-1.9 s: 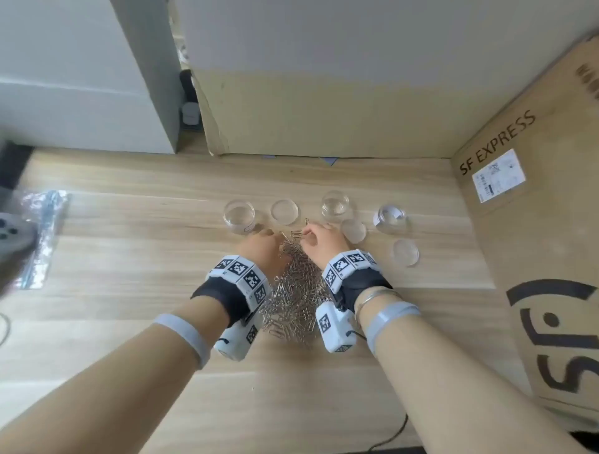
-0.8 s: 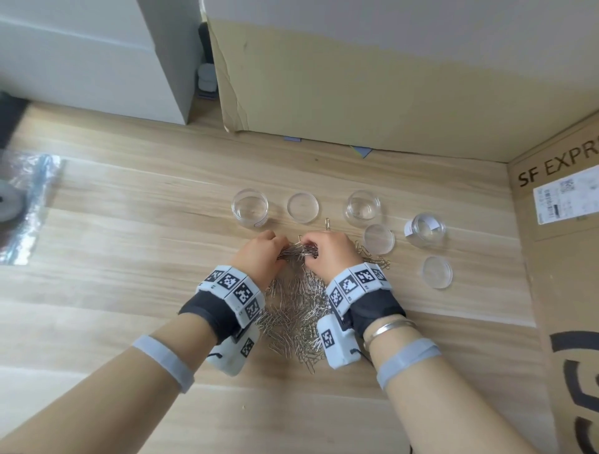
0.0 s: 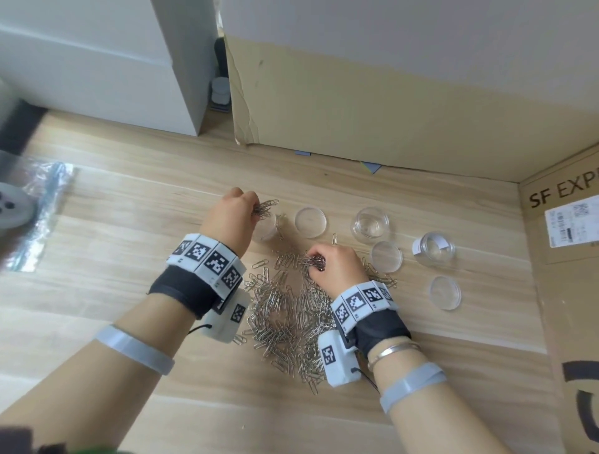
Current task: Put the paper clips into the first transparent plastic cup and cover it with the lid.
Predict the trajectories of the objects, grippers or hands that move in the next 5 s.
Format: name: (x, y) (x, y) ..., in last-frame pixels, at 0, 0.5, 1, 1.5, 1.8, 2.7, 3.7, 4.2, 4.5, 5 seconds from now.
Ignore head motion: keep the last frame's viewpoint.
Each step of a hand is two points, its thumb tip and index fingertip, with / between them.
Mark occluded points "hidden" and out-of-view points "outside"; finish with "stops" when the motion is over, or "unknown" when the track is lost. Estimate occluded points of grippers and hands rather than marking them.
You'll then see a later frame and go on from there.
clear plastic cup: (265, 225) (265, 225) (260, 222) (257, 237) stops
bunch of silver paper clips: (265, 207) (267, 219) hidden hidden hidden hidden hidden hidden hidden hidden
bunch of silver paper clips: (315, 262) (313, 263) (304, 235) (263, 222) hidden hidden hidden hidden hidden hidden
left hand: (258, 211)/(256, 202) (265, 216)/(266, 198) (253, 241)/(258, 200) (255, 255)/(255, 217) (252, 255)/(256, 215) (242, 276)/(253, 273) (249, 263)/(243, 256) (260, 258)/(248, 263) (255, 251)/(245, 263) (250, 233)/(247, 238)
right hand: (312, 264)/(306, 253) (310, 264)/(305, 254) (297, 238)/(291, 226) (253, 227)/(249, 214) (273, 209)/(259, 206) (299, 237)/(283, 250) (280, 236)/(273, 225) (287, 231)/(276, 227) (285, 248)/(280, 244) (290, 250)/(283, 246)

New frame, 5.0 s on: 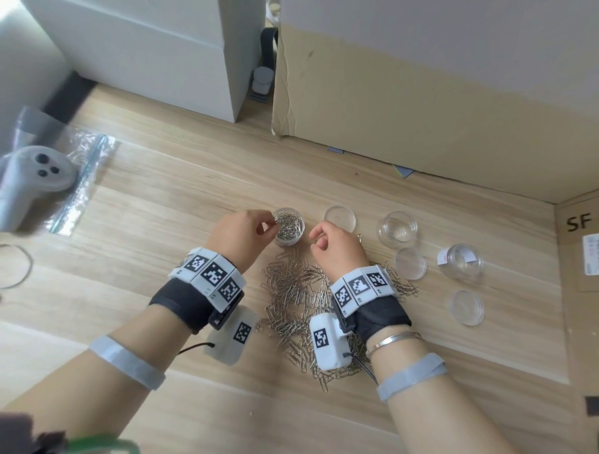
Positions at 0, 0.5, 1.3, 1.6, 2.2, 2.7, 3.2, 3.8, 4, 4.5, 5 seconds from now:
clear plastic cup: (288, 227) (288, 227) (284, 240) (284, 240) (281, 241) (284, 241) (287, 246) stops
bunch of silver paper clips: hidden hidden hidden hidden hidden hidden hidden (331, 286) (328, 283) (308, 235) hidden
left hand: (278, 222)/(274, 227) (273, 250)/(280, 198) (276, 260)/(283, 219) (277, 260)/(283, 219) (277, 260)/(282, 220) (277, 261)/(283, 220) (278, 266)/(288, 225) stops
right hand: (315, 245)/(309, 239) (288, 271)/(279, 264) (297, 302)/(299, 267) (313, 277)/(307, 269) (296, 232)/(289, 232) (303, 230)/(297, 229) (324, 269)/(323, 258) (327, 295)/(324, 268) (325, 286)/(320, 272) (298, 237)/(296, 233) (319, 232)/(311, 227)

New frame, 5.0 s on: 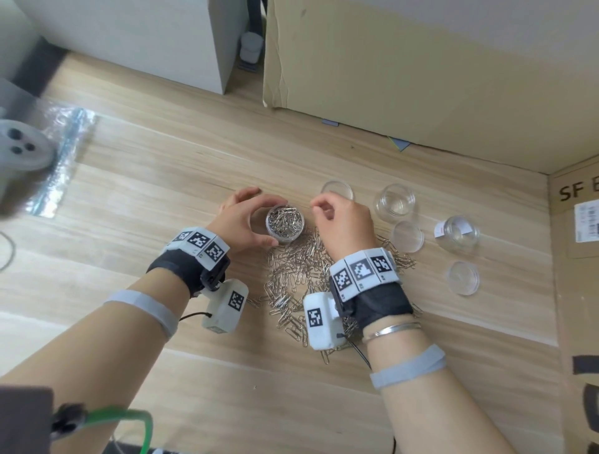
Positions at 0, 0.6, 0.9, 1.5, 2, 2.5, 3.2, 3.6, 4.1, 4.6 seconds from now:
bunch of silver paper clips: hidden hidden hidden (316, 247) (300, 216) (285, 215) hidden hidden hidden hidden
right hand: (317, 206)/(309, 201) (310, 247)/(309, 233) (294, 272)/(301, 234) (313, 251)/(305, 244) (299, 216)/(288, 206) (278, 221)/(277, 198) (289, 216)/(288, 209) (284, 210)/(281, 201) (278, 221)/(280, 206) (291, 216)/(294, 218)

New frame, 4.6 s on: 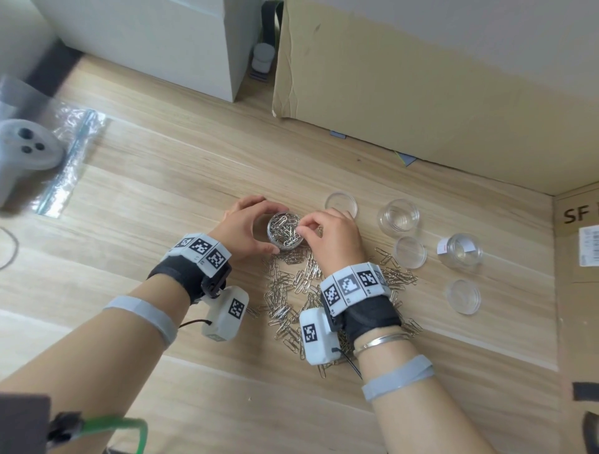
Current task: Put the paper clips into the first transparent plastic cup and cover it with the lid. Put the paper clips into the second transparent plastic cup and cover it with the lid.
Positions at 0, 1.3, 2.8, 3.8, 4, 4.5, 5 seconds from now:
clear plastic cup: (285, 230) (308, 208) (330, 196) (318, 160) stops
clear round plastic lid: (341, 206) (336, 207) (336, 190) (320, 156) stops
clear plastic cup: (399, 217) (399, 217) (399, 217) (391, 215) (380, 210) (347, 218) (347, 217)
left hand: (278, 253)/(288, 211) (309, 233)/(308, 192) (332, 215)/(328, 181) (321, 188)/(311, 136) (310, 191)/(296, 145) (301, 227)/(312, 216) (318, 258)/(332, 247)
right hand: (295, 227)/(297, 229) (323, 222)/(331, 182) (319, 199)/(343, 178) (387, 221)/(397, 181) (374, 215)/(382, 175) (339, 234)/(356, 195) (375, 265)/(365, 252)

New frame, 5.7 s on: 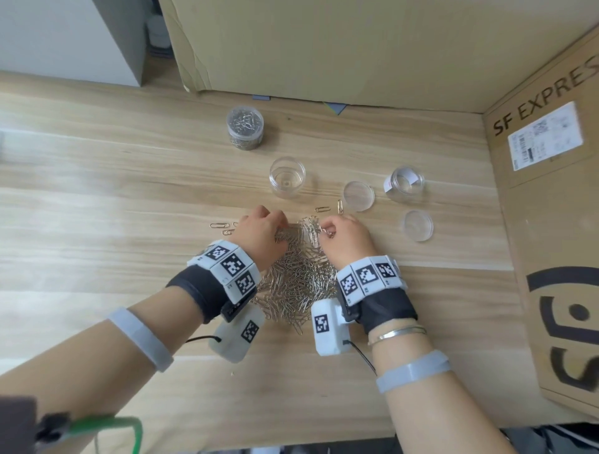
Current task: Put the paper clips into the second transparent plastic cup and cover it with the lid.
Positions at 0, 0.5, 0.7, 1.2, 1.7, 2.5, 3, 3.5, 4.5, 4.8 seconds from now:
bunch of silver paper clips: hidden hidden (307, 242) (310, 233) (324, 215) (328, 197) (298, 156) hidden hidden hidden
left hand: (288, 243)/(287, 222) (292, 287)/(294, 220) (289, 256)/(291, 213) (281, 235)/(289, 222) (283, 194)/(283, 191) (284, 150)/(286, 154) (247, 166)/(253, 172) (248, 196)/(255, 186) (290, 300)/(288, 220) (285, 267)/(284, 220)
right hand: (322, 232)/(320, 221) (300, 287)/(301, 222) (305, 256)/(300, 223) (310, 236)/(302, 232) (314, 218)/(310, 216) (318, 198)/(313, 198) (293, 156)/(285, 154) (311, 170)/(303, 170) (296, 275)/(318, 215) (309, 263)/(312, 221)

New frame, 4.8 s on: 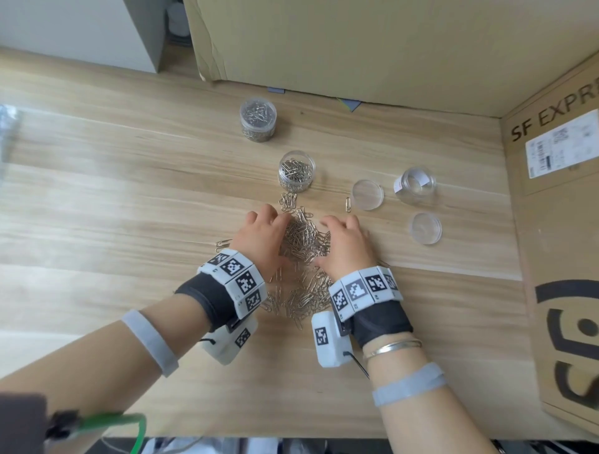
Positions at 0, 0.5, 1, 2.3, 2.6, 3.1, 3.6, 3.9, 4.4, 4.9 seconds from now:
bunch of silver paper clips: hidden (314, 232) (322, 217) (333, 182) (311, 148) hidden hidden hidden hidden hidden
left hand: (289, 261)/(291, 214) (286, 228)/(293, 214) (292, 208)/(297, 204) (290, 136)/(299, 136) (258, 149)/(275, 140) (271, 166)/(286, 139) (262, 165)/(273, 167) (277, 204)/(280, 198) (286, 275)/(281, 216) (274, 253)/(278, 215)
right hand: (313, 259)/(319, 217) (313, 234)/(308, 226) (318, 220)/(313, 216) (328, 183)/(322, 181) (306, 150)/(301, 146) (314, 149)/(301, 148) (334, 196)/(314, 185) (315, 210)/(298, 199) (280, 268)/(295, 206) (294, 252)/(287, 223)

